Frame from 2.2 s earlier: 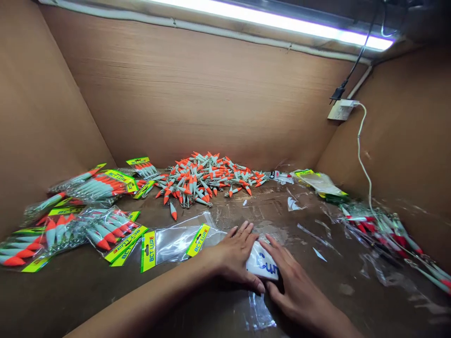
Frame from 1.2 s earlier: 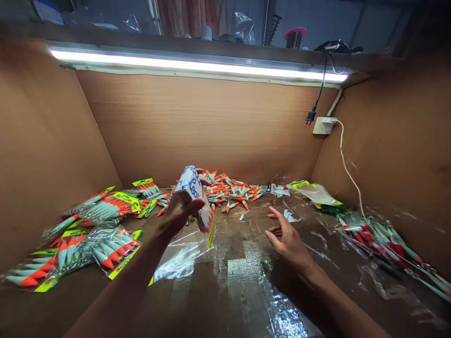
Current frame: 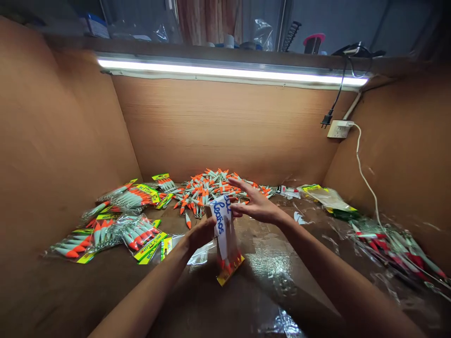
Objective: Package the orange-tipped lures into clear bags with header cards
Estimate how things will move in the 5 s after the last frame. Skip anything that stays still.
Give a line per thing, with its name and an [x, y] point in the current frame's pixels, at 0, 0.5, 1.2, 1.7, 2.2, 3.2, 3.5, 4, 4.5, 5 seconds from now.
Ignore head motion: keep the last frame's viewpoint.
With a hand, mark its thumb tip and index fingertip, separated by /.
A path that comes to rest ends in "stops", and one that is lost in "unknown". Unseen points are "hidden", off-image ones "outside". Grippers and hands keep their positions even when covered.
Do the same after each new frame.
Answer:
white folded card with blue lettering: [223, 223] [254, 185] [273, 209] stops
clear bag with yellow header card: [228, 262] [225, 260] [239, 244] [238, 249] [240, 257] [240, 255] [245, 259] stops
bunch of orange-tipped lures: [228, 256] [224, 256] [241, 241] [242, 247] [243, 256] [243, 255] [249, 258] stops
orange-tipped lure: hidden hidden [234, 226] [237, 229] [243, 238] [242, 236] [245, 241] stops
left hand: [218, 217]/[232, 205] [212, 213]/[229, 206] [234, 224]/[239, 224] [241, 234]/[237, 236] [245, 242]/[242, 243] [246, 240]/[244, 239] [249, 246]/[247, 244] [252, 252]/[242, 249] [251, 245]/[244, 246] [251, 246]/[243, 244]
right hand: [234, 209]/[229, 184] [258, 177]/[259, 167] [245, 234]/[243, 234] [264, 218]/[262, 213] [256, 230]/[252, 227] [255, 233]/[252, 225] [255, 233]/[252, 227] [257, 232]/[252, 225] [256, 231]/[253, 223] [255, 232]/[250, 229]

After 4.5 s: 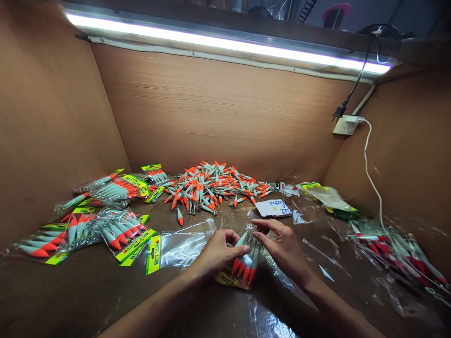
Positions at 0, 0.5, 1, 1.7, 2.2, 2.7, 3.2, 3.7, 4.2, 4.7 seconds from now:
clear bag with yellow header card: [242, 262] [241, 262] [241, 263] [242, 264] [243, 262] [221, 291] [222, 288] [226, 284] stops
bunch of orange-tipped lures: [246, 263] [245, 262] [245, 262] [244, 264] [246, 263] [229, 289] [231, 285] [233, 282] stops
orange-tipped lure: [241, 241] [239, 243] [240, 242] [240, 244] [239, 243] [236, 253] [233, 262] stops
left hand: [249, 248]/[240, 248] [249, 249]/[239, 246] [248, 247]/[239, 248] [248, 250]/[241, 245] [250, 248]/[242, 243] [235, 279]/[238, 256] [230, 266]/[229, 257] [229, 264]/[229, 260] [231, 267]/[231, 260] [231, 269]/[230, 260]
right hand: [256, 233]/[252, 223] [254, 234]/[249, 230] [255, 233]/[249, 230] [253, 234]/[253, 238] [259, 230]/[257, 232] [253, 254]/[247, 249] [250, 254]/[245, 255] [256, 258]/[251, 255] stops

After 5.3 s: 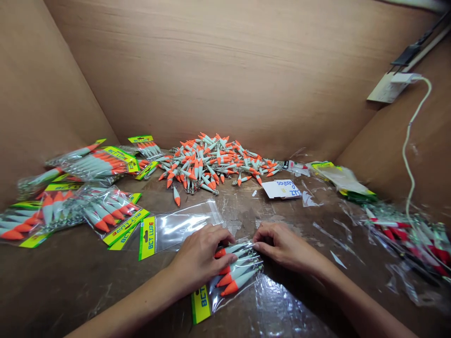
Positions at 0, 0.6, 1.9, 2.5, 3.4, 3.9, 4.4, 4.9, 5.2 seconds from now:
clear bag with yellow header card: [228, 276] [230, 278] [239, 254] [227, 238] [227, 245] [226, 229] [225, 228] [227, 234] [226, 227]
bunch of orange-tipped lures: [238, 272] [236, 273] [238, 239] [229, 229] [232, 238] [230, 221] [230, 221] [231, 227] [232, 219]
orange-tipped lure: [233, 250] [231, 250] hidden [215, 231] [216, 240] [216, 216] [215, 215] [216, 221] [217, 215]
left hand: [233, 257]/[233, 247] [235, 256]/[235, 242] [249, 214]/[245, 211] [227, 195]/[225, 203] [227, 202]/[224, 213] [239, 221]/[236, 223] [238, 220]/[235, 220] [237, 218]/[239, 217] [240, 226]/[236, 218]
right hand: [258, 245]/[255, 247] [254, 246]/[258, 251] [255, 221]/[250, 221] [235, 199]/[232, 196] [234, 205]/[232, 203] [239, 195]/[238, 191] [238, 195]/[235, 192] [235, 198]/[233, 196] [240, 193]/[237, 191]

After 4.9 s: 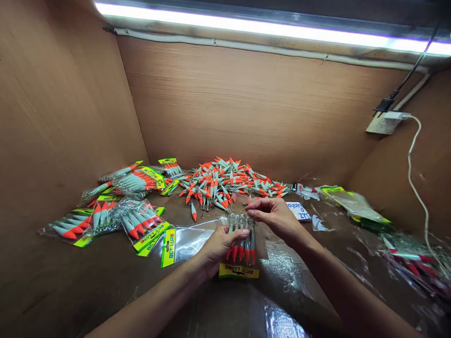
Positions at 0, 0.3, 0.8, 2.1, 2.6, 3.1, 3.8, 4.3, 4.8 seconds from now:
clear bag with yellow header card: [241, 245] [240, 240] [238, 237] [235, 261] [192, 252] [183, 252] stops
bunch of orange-tipped lures: [243, 242] [244, 235] [242, 232] [247, 251] [243, 243] [248, 244] [239, 255] stops
orange-tipped lure: [230, 235] [231, 230] [230, 229] [239, 239] [238, 230] [240, 228] [232, 220] [235, 226] [237, 228]
left hand: [250, 231]/[251, 232] [252, 239]/[249, 233] [249, 240]/[245, 234] [234, 249]/[234, 221] [185, 238]/[192, 223] [240, 248]/[240, 247] [237, 226]/[230, 227] [243, 233]/[237, 235] [244, 237]/[235, 239]
right hand: [249, 213]/[247, 212] [253, 209]/[250, 207] [254, 207]/[252, 200] [270, 244]/[266, 245] [272, 236]/[268, 236] [271, 232]/[267, 233] [243, 217]/[235, 215] [242, 218]/[235, 220] [242, 219]/[237, 222]

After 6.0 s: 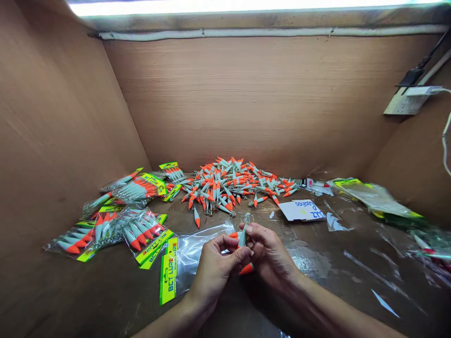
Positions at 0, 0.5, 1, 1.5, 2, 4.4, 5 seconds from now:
orange-tipped lure: [242, 237] [242, 236] [241, 235] [239, 230] [242, 225] hidden hidden
left hand: [251, 248]/[243, 250] [250, 247]/[242, 249] [249, 246]/[241, 248] [245, 242]/[242, 245] [243, 240]/[247, 238] [238, 228]/[237, 222] [229, 233]/[234, 232]
right hand: [249, 227]/[243, 227] [248, 227]/[241, 226] [247, 228]/[240, 225] [241, 232]/[235, 235] [243, 229]/[240, 233] outside [259, 204]/[253, 205]

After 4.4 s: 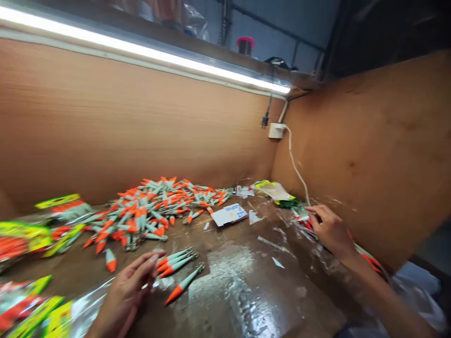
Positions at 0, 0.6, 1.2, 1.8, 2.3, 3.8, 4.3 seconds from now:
white folded card with blue lettering: [229, 215] [229, 215] [229, 215] [222, 237] [226, 233] [131, 270] [135, 280]
orange-tipped lure: hidden hidden [220, 205] [231, 203] [239, 197] [177, 239] [143, 261]
left hand: [145, 263]/[150, 257] [134, 275]/[142, 270] [151, 287]/[160, 286] [205, 228]/[215, 225] [212, 218]/[222, 217] [86, 272]/[131, 268] [80, 275]/[124, 269]
right hand: [311, 213]/[305, 206] [182, 226]/[176, 229] [221, 199]/[225, 203] [238, 201]/[237, 204] [248, 195]/[244, 196] [187, 230]/[188, 240] [160, 260]/[157, 258]

